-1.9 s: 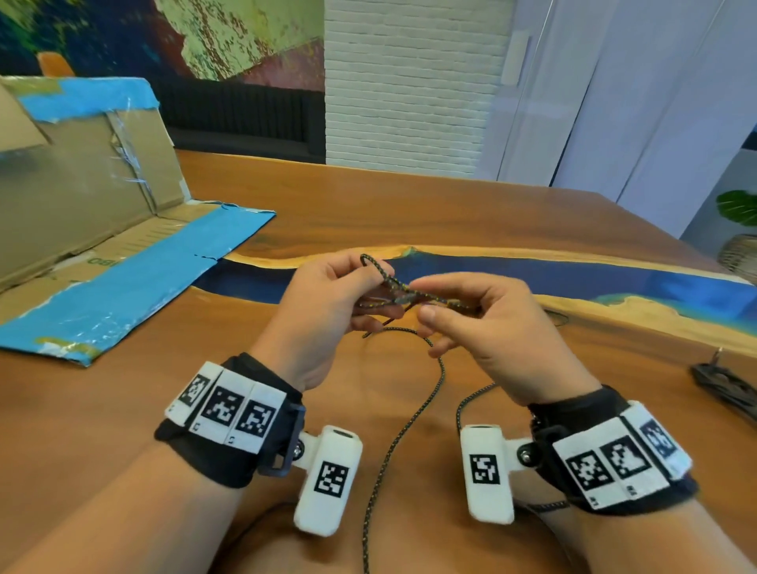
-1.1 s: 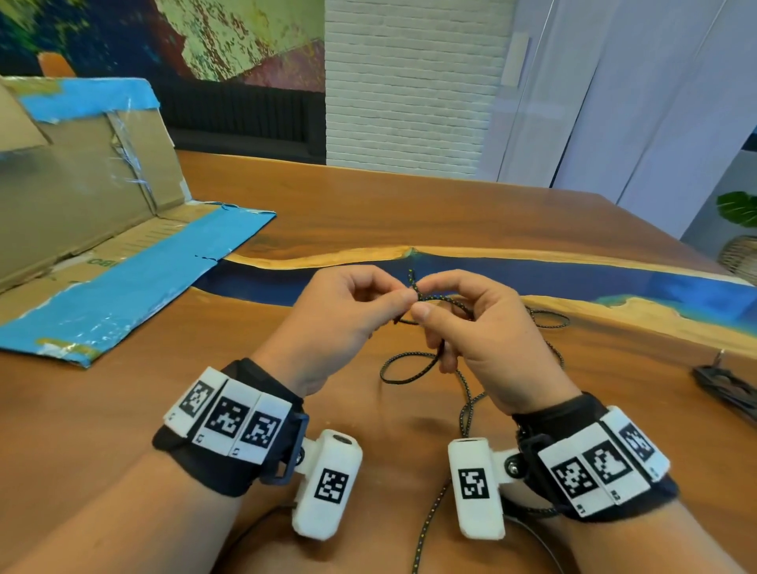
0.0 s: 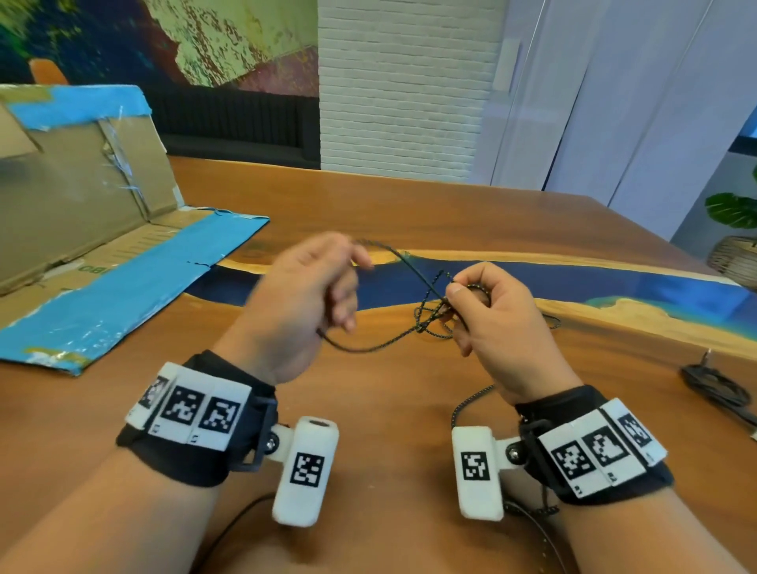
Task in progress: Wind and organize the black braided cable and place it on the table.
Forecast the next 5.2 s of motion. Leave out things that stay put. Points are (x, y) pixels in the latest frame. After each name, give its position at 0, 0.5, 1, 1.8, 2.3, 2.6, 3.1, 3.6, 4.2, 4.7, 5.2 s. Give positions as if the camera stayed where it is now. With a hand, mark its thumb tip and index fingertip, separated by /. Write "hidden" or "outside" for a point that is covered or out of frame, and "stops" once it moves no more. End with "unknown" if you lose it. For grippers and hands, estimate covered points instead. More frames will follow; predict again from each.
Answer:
black braided USB cable: (428, 312) (407, 328) (422, 320) (414, 336) (427, 312) (425, 306) (407, 306) (429, 296) (439, 308) (434, 317) (465, 333)
left hand: (344, 245)/(371, 271) (403, 308)/(418, 316) (345, 277)/(368, 257) (411, 320)/(415, 302) (334, 262)/(334, 211) (412, 309)/(427, 327) (385, 281)/(403, 294) (356, 273)/(355, 301) (305, 262)/(317, 295) (336, 263)/(330, 287) (291, 258)/(298, 234)
right hand: (453, 283)/(453, 295) (416, 307)/(420, 314) (438, 295)/(440, 303) (414, 312)/(417, 317) (454, 282)/(446, 290) (453, 275)/(448, 281) (424, 310)/(421, 289) (484, 302)/(483, 285) (572, 270)/(580, 263) (457, 284)/(456, 247) (601, 260)/(588, 236)

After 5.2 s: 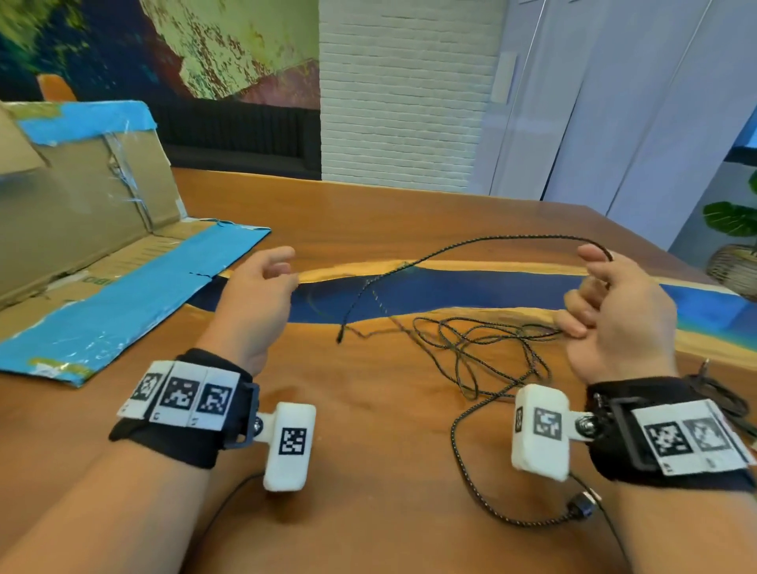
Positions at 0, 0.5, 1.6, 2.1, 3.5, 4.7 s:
black braided USB cable: (464, 343) (464, 360) (457, 369) (461, 359) (372, 358) (413, 340)
left hand: (291, 270)/(299, 246) (402, 313)/(402, 279) (414, 342)/(428, 353) (286, 233)/(317, 222) (343, 260)/(364, 226) (400, 318)/(416, 368)
right hand: (597, 271)/(583, 248) (537, 254)/(506, 253) (542, 249)/(511, 232) (520, 293)/(498, 292) (379, 366)/(351, 368) (430, 311)/(416, 310)

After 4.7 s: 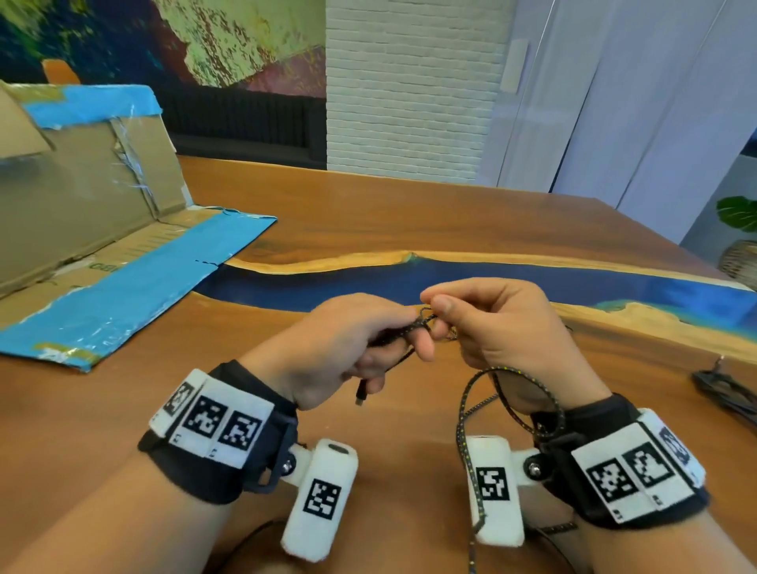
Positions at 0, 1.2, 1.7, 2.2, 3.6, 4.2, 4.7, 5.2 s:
black braided USB cable: (423, 329) (439, 317) (462, 310) (424, 295) (423, 314) (387, 286) (429, 346) (387, 307)
left hand: (410, 307)/(426, 358) (405, 293)/(398, 336) (355, 247)/(353, 284) (314, 207)/(361, 192) (327, 239)/(339, 264) (349, 231)/(396, 238) (425, 300)/(425, 364) (362, 245)/(394, 227)
right hand: (441, 300)/(426, 298) (454, 326)/(446, 316) (511, 268)/(502, 263) (454, 306)/(457, 341) (472, 310)/(502, 226) (413, 317)/(390, 321) (455, 294)/(455, 320) (395, 359)/(377, 374)

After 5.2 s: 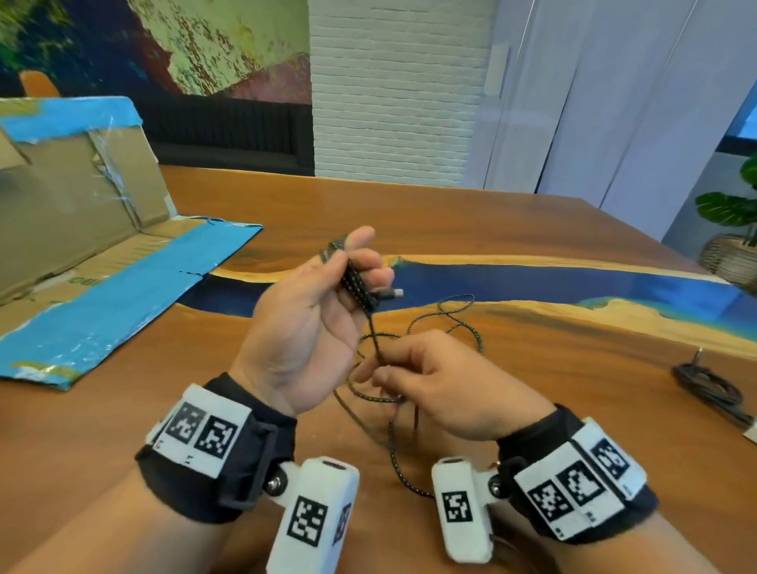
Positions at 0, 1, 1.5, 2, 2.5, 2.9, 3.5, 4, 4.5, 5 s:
black braided USB cable: (369, 314) (400, 320) (381, 313) (385, 311) (354, 279) (360, 294) (387, 321) (376, 329) (400, 320) (403, 329)
left hand: (341, 254)/(373, 234) (355, 269)/(352, 315) (315, 242)/(330, 280) (333, 255)/(345, 291) (232, 218)/(257, 242) (298, 234)/(316, 266) (369, 270)/(372, 318) (378, 298)/(397, 323) (377, 279)/(406, 300) (384, 281)/(424, 297)
right hand: (379, 366)/(362, 381) (551, 250)/(533, 247) (427, 306)/(425, 282) (534, 259)/(477, 261) (601, 276)/(590, 272) (491, 312)/(490, 282) (434, 305)/(415, 303) (394, 348)/(391, 376) (420, 296)/(409, 338) (410, 299)/(402, 344)

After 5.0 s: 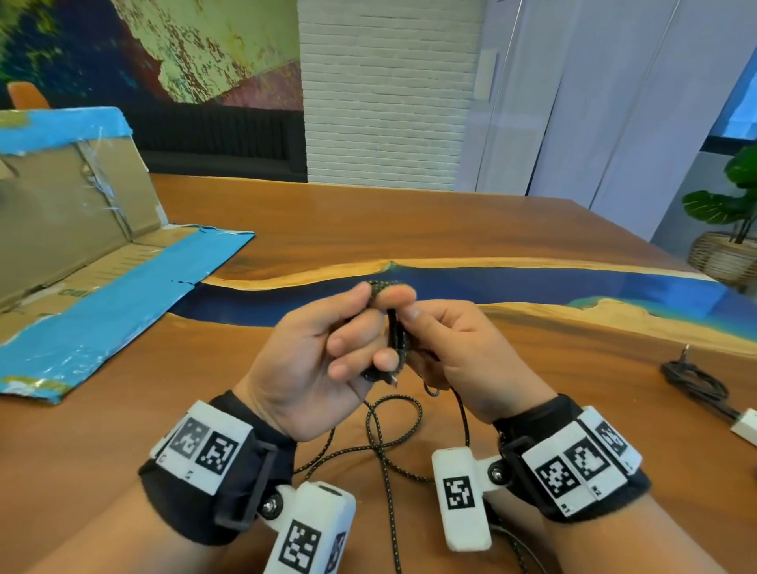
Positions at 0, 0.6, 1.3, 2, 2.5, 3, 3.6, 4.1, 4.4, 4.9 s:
black braided USB cable: (393, 334) (360, 322) (352, 299) (327, 281) (336, 298) (390, 348) (337, 286) (368, 335) (372, 306) (363, 346)
left hand: (372, 287)/(412, 302) (365, 304)/(379, 297) (364, 289)/(366, 314) (336, 266)/(343, 289) (346, 282)/(350, 307) (396, 319)/(385, 365) (348, 280)/(358, 250) (397, 342)/(383, 368) (346, 275)/(395, 281) (387, 303)/(375, 371)
right hand: (399, 304)/(392, 349) (385, 339)/(384, 381) (396, 336)/(391, 339) (387, 362)/(373, 328) (372, 337)/(364, 349) (436, 284)/(420, 318) (355, 402)/(348, 409) (417, 302)/(409, 332) (400, 321)/(377, 326) (392, 326)/(390, 349)

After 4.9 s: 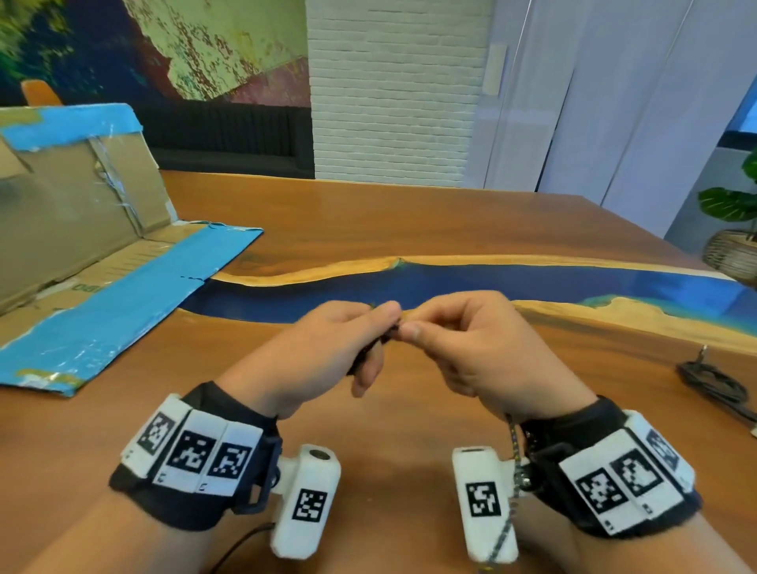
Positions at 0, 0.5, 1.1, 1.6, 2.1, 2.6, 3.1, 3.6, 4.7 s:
black braided USB cable: (374, 343) (356, 273) (396, 348) (363, 285) (400, 343) (370, 288) (401, 351) (382, 337) (391, 338)
left hand: (398, 300)/(386, 369) (325, 246)/(376, 233) (417, 313)/(406, 362) (356, 265)/(387, 246) (408, 314)/(409, 357) (336, 251)/(384, 264) (395, 295)/(401, 363) (371, 285)/(367, 329) (384, 292)/(385, 337)
right hand: (403, 324)/(401, 346) (406, 336)/(378, 324) (430, 296)/(423, 307) (380, 366)/(355, 359) (433, 297)/(424, 314) (383, 368)/(369, 370) (441, 290)/(424, 295) (392, 319)/(365, 327) (395, 353)/(400, 275)

